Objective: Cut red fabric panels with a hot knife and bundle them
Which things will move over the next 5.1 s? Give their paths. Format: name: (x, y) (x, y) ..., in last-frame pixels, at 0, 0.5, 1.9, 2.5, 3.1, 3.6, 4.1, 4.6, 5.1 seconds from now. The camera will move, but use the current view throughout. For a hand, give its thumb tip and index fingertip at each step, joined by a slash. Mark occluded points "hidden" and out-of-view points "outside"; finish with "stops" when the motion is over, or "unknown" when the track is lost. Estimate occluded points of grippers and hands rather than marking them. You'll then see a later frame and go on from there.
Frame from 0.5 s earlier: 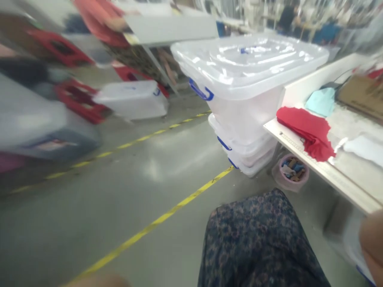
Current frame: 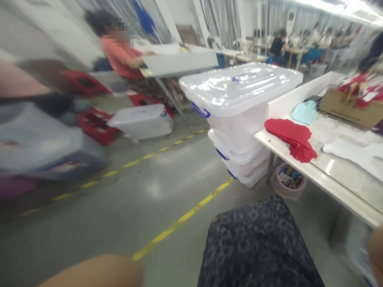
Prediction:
stack of red fabric panels: (292, 138) (292, 138) (292, 138) (292, 138) (292, 138) (292, 138) (292, 138) (292, 138) (284, 134)
long white paper pattern: (356, 155) (356, 155) (284, 141) (278, 149) (273, 148) (279, 151) (284, 151) (284, 150) (282, 144)
wide white paper pattern: hidden outside outside outside (355, 150) (369, 137) stops

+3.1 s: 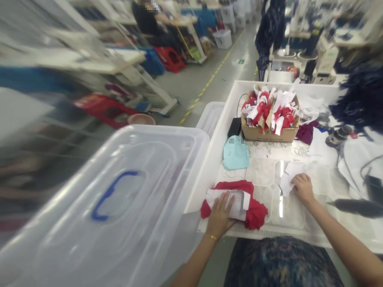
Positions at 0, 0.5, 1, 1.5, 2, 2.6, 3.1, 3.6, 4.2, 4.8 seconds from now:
stack of red fabric panels: (238, 201) (238, 201) (238, 201) (238, 201) (229, 197) (258, 202) (258, 197) stops
long white paper pattern: (229, 203) (236, 200) (241, 198) (240, 197) (235, 194) hidden hidden hidden hidden hidden
left hand: (235, 215)/(234, 197) (236, 212)/(239, 196) (237, 214)/(238, 195) (237, 213)/(238, 195) (240, 206)/(235, 191) (255, 203)/(255, 193) (259, 199)/(263, 197) (256, 194)/(262, 196) (260, 208)/(261, 194) (260, 208)/(262, 195)
right hand: (296, 184)/(291, 183) (257, 217)/(246, 208) (251, 220)/(245, 200) (254, 206)/(246, 200) (243, 201)/(242, 193) (253, 174)/(256, 170) (262, 207)/(259, 202) (261, 217)/(254, 212) (298, 186)/(308, 183) (297, 197)/(299, 176)

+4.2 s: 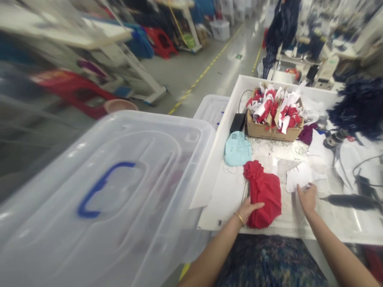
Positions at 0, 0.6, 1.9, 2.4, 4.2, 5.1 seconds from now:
stack of red fabric panels: (263, 194) (263, 193) (256, 190) (257, 190) (257, 193) (258, 200)
wide white paper pattern: (302, 175) (297, 176) (262, 197) stops
left hand: (265, 203)/(264, 191) (265, 203)/(264, 191) (262, 198)/(262, 188) (263, 201)/(263, 196) (263, 199)/(262, 196) (262, 215)/(254, 226)
right hand: (298, 183)/(306, 181) (299, 194)/(301, 174) (262, 192)/(257, 182) (263, 153)/(265, 152) (263, 203)/(263, 200) unknown

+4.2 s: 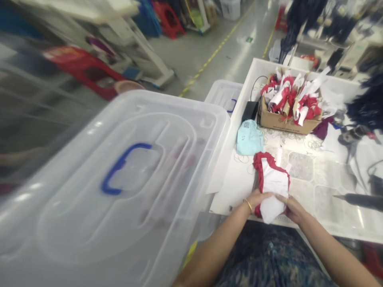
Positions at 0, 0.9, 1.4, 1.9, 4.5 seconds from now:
stack of red fabric panels: (267, 183) (268, 191) (268, 195) (269, 189) (282, 169)
left hand: (272, 190)/(272, 187) (274, 205)/(265, 215) (263, 175)/(261, 173) (262, 176)/(269, 185) (295, 191)/(297, 187)

